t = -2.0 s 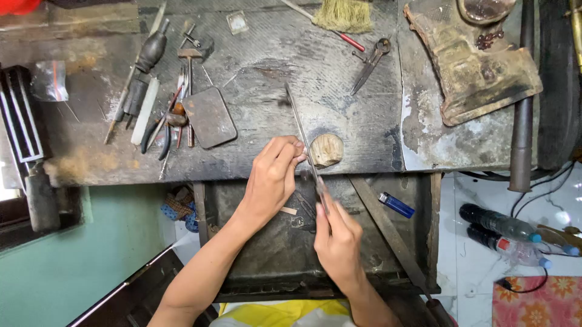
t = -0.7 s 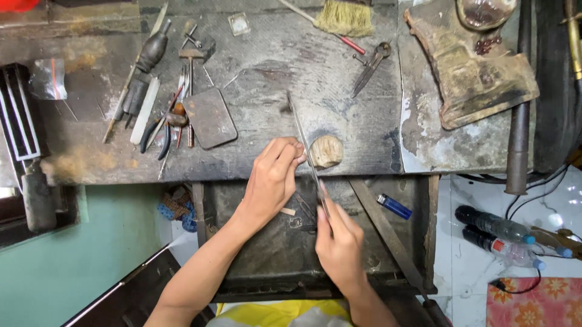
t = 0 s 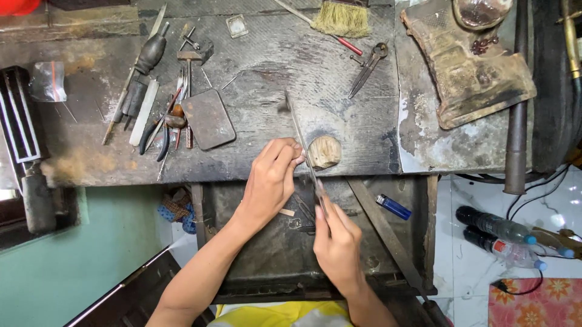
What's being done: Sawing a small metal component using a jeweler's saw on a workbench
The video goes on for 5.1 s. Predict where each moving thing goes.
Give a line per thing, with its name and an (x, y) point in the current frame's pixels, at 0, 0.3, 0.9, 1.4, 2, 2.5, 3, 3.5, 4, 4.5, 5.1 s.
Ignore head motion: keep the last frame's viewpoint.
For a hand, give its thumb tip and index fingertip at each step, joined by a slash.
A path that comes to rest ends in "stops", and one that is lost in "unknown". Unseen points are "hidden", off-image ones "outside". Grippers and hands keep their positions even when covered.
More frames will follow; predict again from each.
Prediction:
jeweler's saw: (306, 155) (311, 171) (314, 180) (306, 155) (314, 177) (304, 152) (315, 177) (304, 151) (314, 179) (307, 154) (315, 177)
right hand: (318, 211)/(320, 191) (323, 226)/(323, 203) (325, 236)/(326, 213) (318, 209)/(320, 188) (327, 234)/(328, 212) (317, 209)/(318, 185) (329, 234)/(328, 208) (319, 207)/(318, 190) (329, 236)/(330, 214) (320, 209)/(320, 185) (329, 231)/(329, 207)

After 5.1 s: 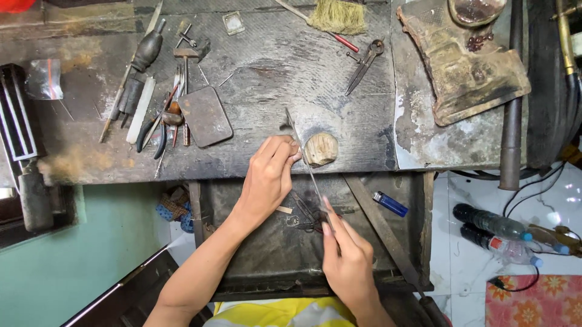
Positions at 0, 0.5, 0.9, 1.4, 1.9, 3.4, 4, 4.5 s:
jeweler's saw: (311, 174) (303, 155) (307, 164) (310, 170) (305, 155) (312, 174) (307, 163) (309, 162)
right hand: (325, 227)/(325, 203) (317, 209)/(316, 185) (319, 222)/(319, 195) (325, 225)/(325, 203) (317, 211)/(317, 187) (328, 230)/(327, 208) (319, 219)/(319, 195) (321, 216)/(323, 199)

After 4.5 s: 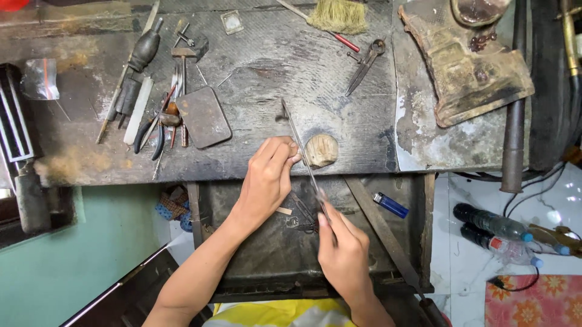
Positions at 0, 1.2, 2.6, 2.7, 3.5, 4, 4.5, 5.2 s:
jeweler's saw: (308, 164) (309, 173) (338, 167) (345, 157) (365, 160) (368, 158) (373, 161) (382, 157)
small silver ring: (299, 152) (298, 152) (299, 151) (300, 153) (297, 154) (293, 156) (286, 156) (284, 155)
left hand: (290, 153)/(289, 161) (290, 152)/(286, 162) (292, 155)/(290, 159) (295, 159)/(293, 157) (297, 160)/(295, 151) (289, 162)/(284, 144) (283, 161)/(287, 150) (304, 223)/(301, 206)
right hand: (321, 219)/(323, 201) (324, 230)/(324, 207) (339, 231)/(335, 215) (346, 223)/(346, 203) (358, 226)/(359, 209) (360, 224)/(362, 208) (363, 225)/(366, 208) (366, 226)/(367, 208)

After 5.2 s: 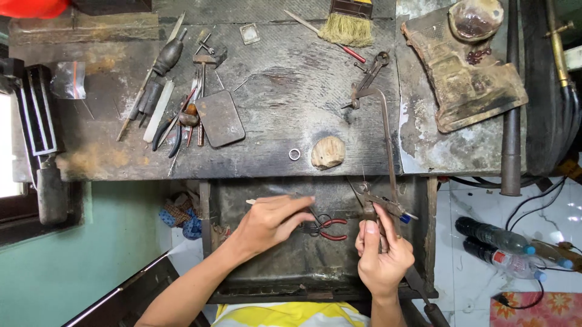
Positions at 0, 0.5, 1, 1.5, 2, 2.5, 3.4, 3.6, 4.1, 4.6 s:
jeweler's saw: (387, 158) (384, 158) (370, 163) (298, 185) (285, 200) (350, 172) (338, 161) (328, 160) (314, 160) (313, 158)
small silver ring: (295, 154) (295, 154) (295, 154) (295, 154) (295, 154) (295, 154) (311, 146) stops
white wax stick: (158, 111) (158, 111) (156, 116) (293, 196) (250, 168) (157, 112) stops
left hand: (313, 219)/(311, 202) (150, 133)/(138, 124) (139, 141)/(139, 130) (265, 219)/(280, 207) (227, 193)/(245, 185) (186, 138)/(182, 128) (310, 148)/(309, 144) (307, 149)/(307, 145) (303, 148)/(306, 150) (304, 146)/(303, 152)
right hand: (372, 223)/(373, 207) (370, 224)/(372, 207) (362, 227)/(363, 209) (325, 246)/(327, 228) (320, 254)/(320, 234) (348, 240)/(351, 220) (340, 221)/(343, 204) (335, 216)/(335, 201) (327, 210)/(329, 192) (327, 208)/(329, 190)

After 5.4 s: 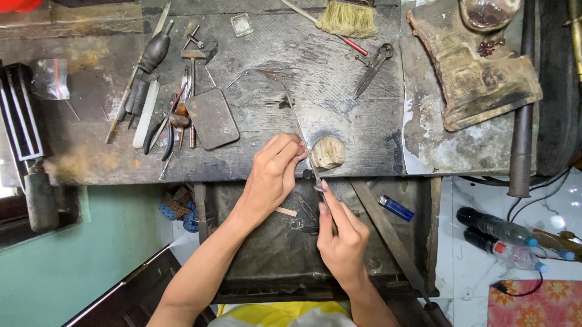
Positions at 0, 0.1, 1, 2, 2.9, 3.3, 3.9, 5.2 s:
jeweler's saw: (307, 151) (313, 169) (309, 154) (309, 156) (317, 172) (312, 162) (354, 157) (308, 157)
right hand: (322, 205)/(324, 186) (327, 222)/(330, 203) (324, 207)/(324, 189) (325, 210)/(326, 191) (330, 227)/(333, 209) (327, 214)/(329, 195) (355, 224)/(355, 208) (325, 209)/(326, 192)

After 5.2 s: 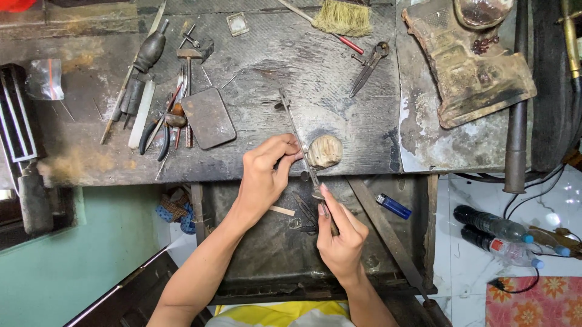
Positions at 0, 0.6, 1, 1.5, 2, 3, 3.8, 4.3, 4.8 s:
jeweler's saw: (305, 155) (311, 163) (313, 168) (307, 154) (313, 170) (375, 157) (373, 155) (355, 155) (338, 157)
left hand: (298, 150)/(296, 155) (297, 150)/(296, 154) (295, 149)/(297, 152) (296, 149)/(298, 152) (296, 149)/(298, 154) (300, 152)/(302, 144) (300, 156)/(300, 154) (307, 152)/(303, 154) (307, 160)/(304, 154)
right hand: (322, 207)/(323, 190) (327, 217)/(329, 202) (330, 225)/(332, 208) (326, 206)/(326, 191) (333, 223)/(332, 207) (367, 224)/(370, 209) (364, 223)/(369, 205) (351, 222)/(355, 204) (339, 219)/(340, 201)

